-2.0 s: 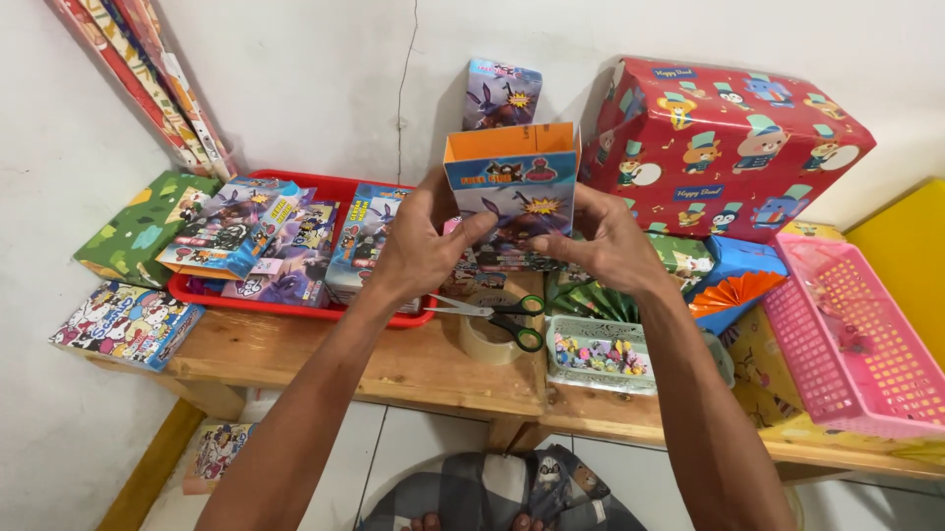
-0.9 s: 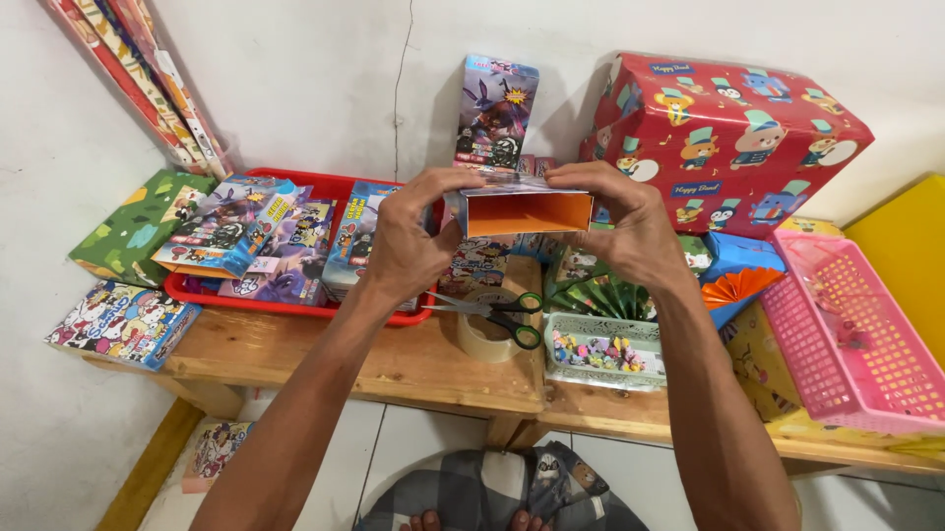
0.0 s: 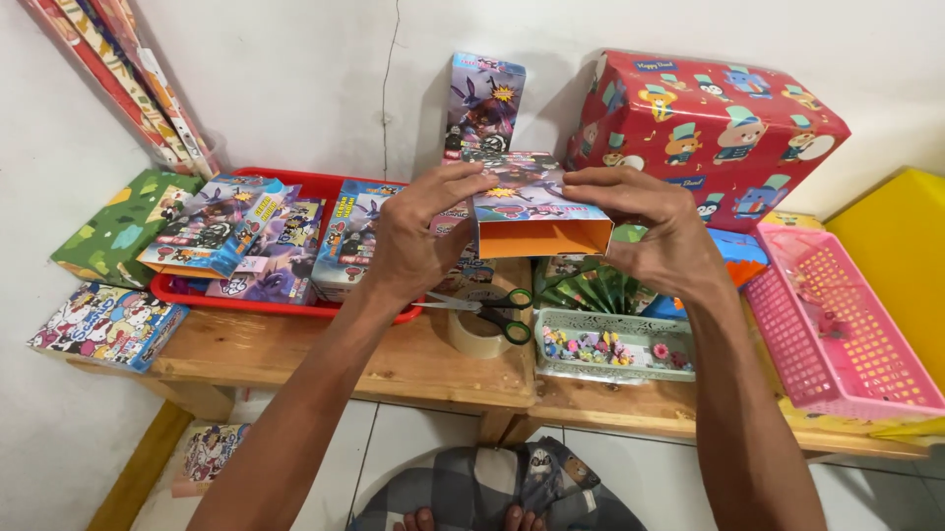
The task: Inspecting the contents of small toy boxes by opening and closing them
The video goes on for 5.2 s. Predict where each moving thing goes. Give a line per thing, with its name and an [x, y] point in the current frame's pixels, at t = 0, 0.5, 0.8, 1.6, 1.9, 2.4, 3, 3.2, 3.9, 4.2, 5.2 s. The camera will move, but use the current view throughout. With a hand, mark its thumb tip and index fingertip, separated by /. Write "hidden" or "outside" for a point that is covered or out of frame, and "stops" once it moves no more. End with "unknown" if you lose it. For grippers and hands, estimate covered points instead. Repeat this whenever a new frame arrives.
blue and purple cartoon toy box with orange interior: [537, 207] [575, 229] [599, 241] [613, 254] [619, 262] [639, 305] [635, 298] [632, 294] [616, 329] [612, 326] [599, 314]
left hand: [483, 214]/[496, 180] [522, 236]/[533, 203] [540, 244]/[557, 215] [555, 253]/[573, 226] [557, 257]/[582, 230] [572, 300]/[597, 275] [580, 310]/[582, 271] [573, 310]/[583, 275] [553, 318]/[576, 291] [550, 320]/[571, 291] [540, 308]/[559, 284]
right hand: [579, 237]/[565, 188] [625, 264]/[605, 220] [650, 280]/[628, 234] [667, 291]/[645, 252] [677, 300]/[653, 260] [675, 337]/[682, 288] [660, 326]/[688, 279] [658, 325]/[672, 285] [600, 339]/[601, 325] [594, 340]/[593, 331] [550, 339]/[554, 316]

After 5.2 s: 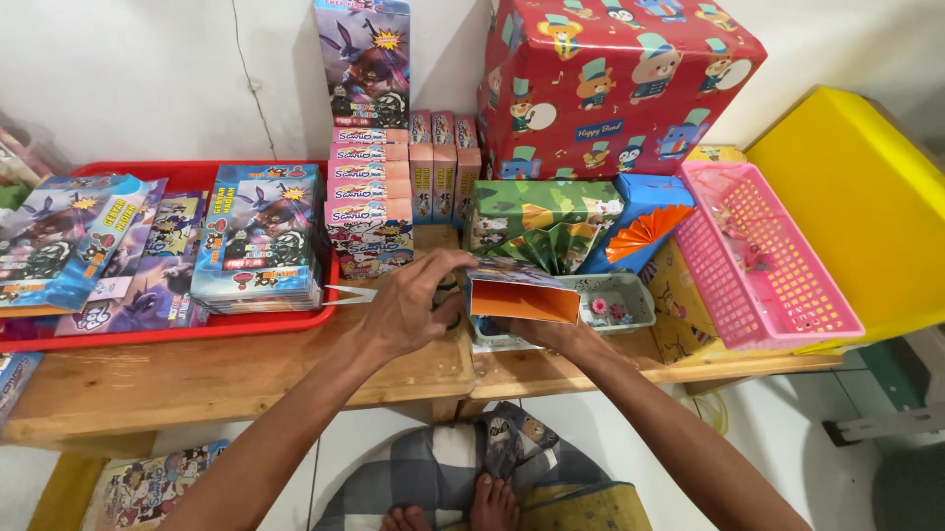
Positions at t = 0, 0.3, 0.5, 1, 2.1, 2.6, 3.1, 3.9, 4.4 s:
blue and purple cartoon toy box with orange interior: [521, 291] [522, 292] [521, 291] [517, 286] [513, 280] stops
left hand: [457, 292]/[473, 264] [462, 296]/[472, 265] [462, 296]/[472, 266] [460, 294]/[468, 260] [451, 291]/[464, 257] [454, 291]/[461, 255] [452, 292]/[461, 258] [450, 286]/[454, 252] [448, 287]/[456, 252]
right hand: [483, 314]/[485, 290] [491, 306]/[490, 277] [490, 312]/[493, 290] [501, 317]/[508, 299] [493, 315]/[495, 307] [496, 314]/[497, 305] [490, 317]/[493, 311] [510, 295]/[511, 297] [513, 316]/[512, 317]

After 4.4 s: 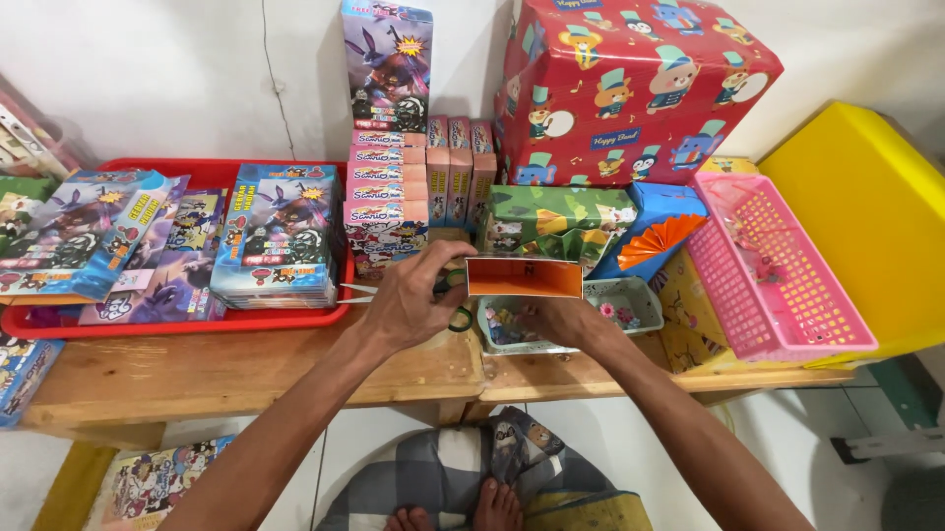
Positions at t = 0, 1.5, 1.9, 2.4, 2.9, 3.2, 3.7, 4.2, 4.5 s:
blue and purple cartoon toy box with orange interior: [524, 277] [528, 264] [531, 260] [533, 258] [539, 272] [536, 282] [534, 299] stops
left hand: [463, 288]/[472, 254] [478, 288]/[480, 247] [479, 286]/[479, 245] [465, 279]/[470, 239] [474, 278]/[490, 244] [480, 293]/[489, 256] [479, 317]/[487, 272] stops
right hand: [524, 319]/[523, 321] [540, 249]/[530, 236] [550, 258]/[531, 249] [615, 276]/[629, 216] [566, 291]/[571, 254] [562, 300]/[570, 260] [562, 316]/[570, 278] [556, 318]/[563, 281] [558, 318]/[562, 283]

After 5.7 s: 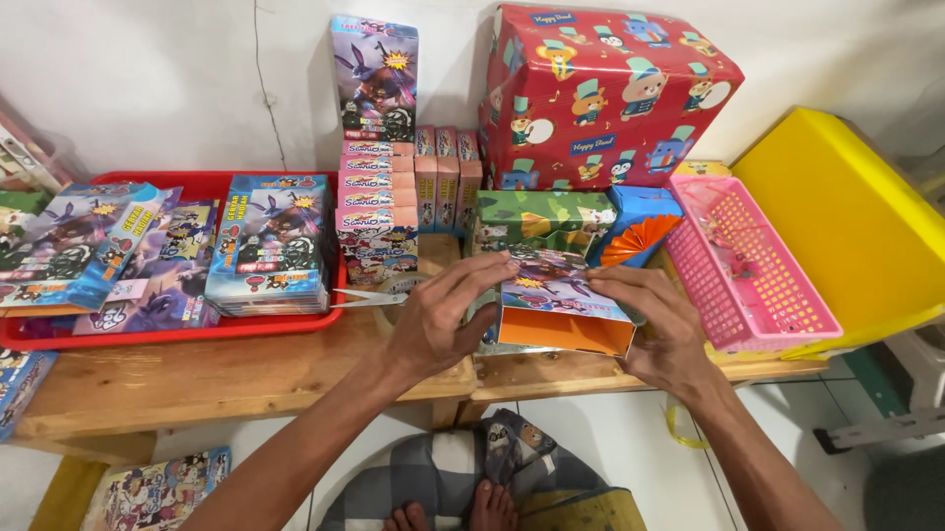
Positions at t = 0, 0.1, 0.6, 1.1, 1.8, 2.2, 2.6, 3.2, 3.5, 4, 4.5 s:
blue and purple cartoon toy box with orange interior: [561, 302] [563, 302] [566, 301] [566, 302] [567, 296] [568, 301] [562, 303] [561, 306] [563, 305] [575, 304] [588, 272]
left hand: [497, 302]/[516, 273] [500, 301]/[521, 271] [499, 298]/[526, 267] [500, 296]/[519, 272] [482, 277]/[496, 271] [506, 303]/[517, 268] [504, 307]/[515, 272] [502, 300]/[520, 274] [502, 300]/[522, 273] [514, 304]/[531, 272] [530, 290]/[532, 249]
right hand: [587, 322]/[594, 288] [583, 322]/[589, 287] [584, 319]/[594, 286] [588, 316]/[595, 289] [591, 311]/[598, 285] [590, 317]/[594, 284] [583, 318]/[591, 290] [586, 321]/[592, 294] [590, 317]/[594, 291] [594, 322]/[602, 289] [616, 297]/[625, 264]

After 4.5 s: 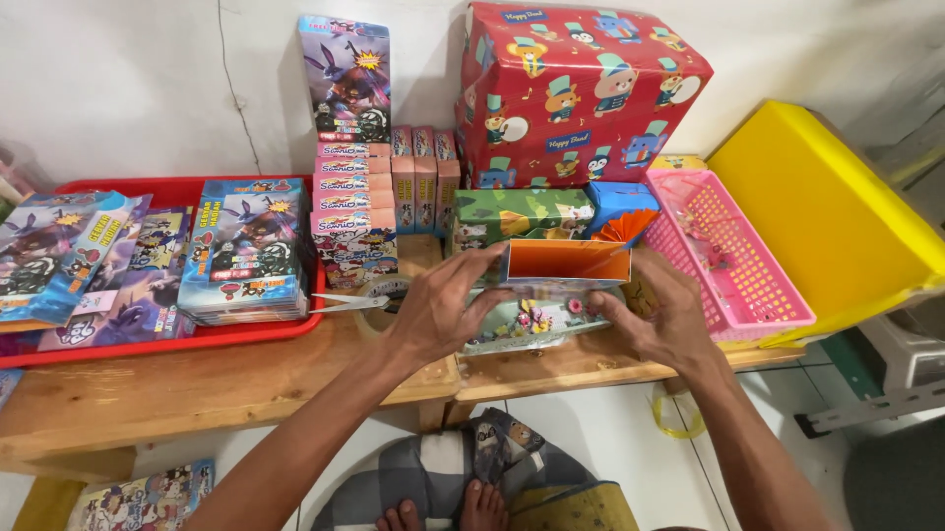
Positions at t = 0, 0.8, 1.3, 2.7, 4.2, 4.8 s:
blue and purple cartoon toy box with orange interior: [564, 268] [600, 251] [594, 257] [591, 263] [582, 259] [569, 254]
left hand: [507, 289]/[508, 248] [548, 265]/[546, 221] [541, 267]/[544, 227] [536, 274]/[538, 231] [529, 276]/[530, 233] [524, 273]/[517, 227]
right hand: [592, 292]/[600, 259] [663, 267]/[664, 237] [710, 232]/[711, 212] [683, 230]/[686, 215] [698, 210]/[702, 208] [748, 189]/[747, 170]

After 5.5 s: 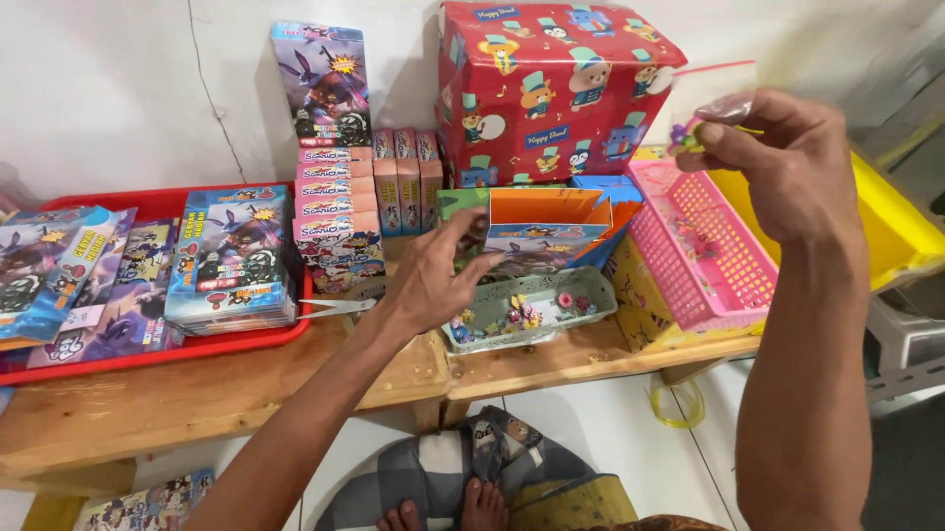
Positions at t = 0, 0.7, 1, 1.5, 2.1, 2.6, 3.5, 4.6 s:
blue and purple cartoon toy box with orange interior: [543, 232] [562, 231] [550, 243] [527, 245] [493, 229] [491, 230] [477, 244] [452, 212]
small clear zip bag with colorful toys: [709, 109] [612, 141] [583, 171] [554, 236] [520, 247] [505, 254] hidden hidden
left hand: [499, 259]/[485, 210] [516, 260]/[496, 211] [503, 278]/[484, 228] [472, 259]/[470, 231] [435, 252]/[430, 219] [429, 248]/[428, 215] [420, 258]/[425, 216] [409, 251]/[384, 187]
right hand: [700, 129]/[705, 115] [601, 164]/[606, 160] [579, 193]/[591, 191] [567, 244]/[555, 233] [555, 261]/[531, 255] [536, 268]/[501, 261] [500, 286]/[468, 267] [497, 231]/[525, 168]

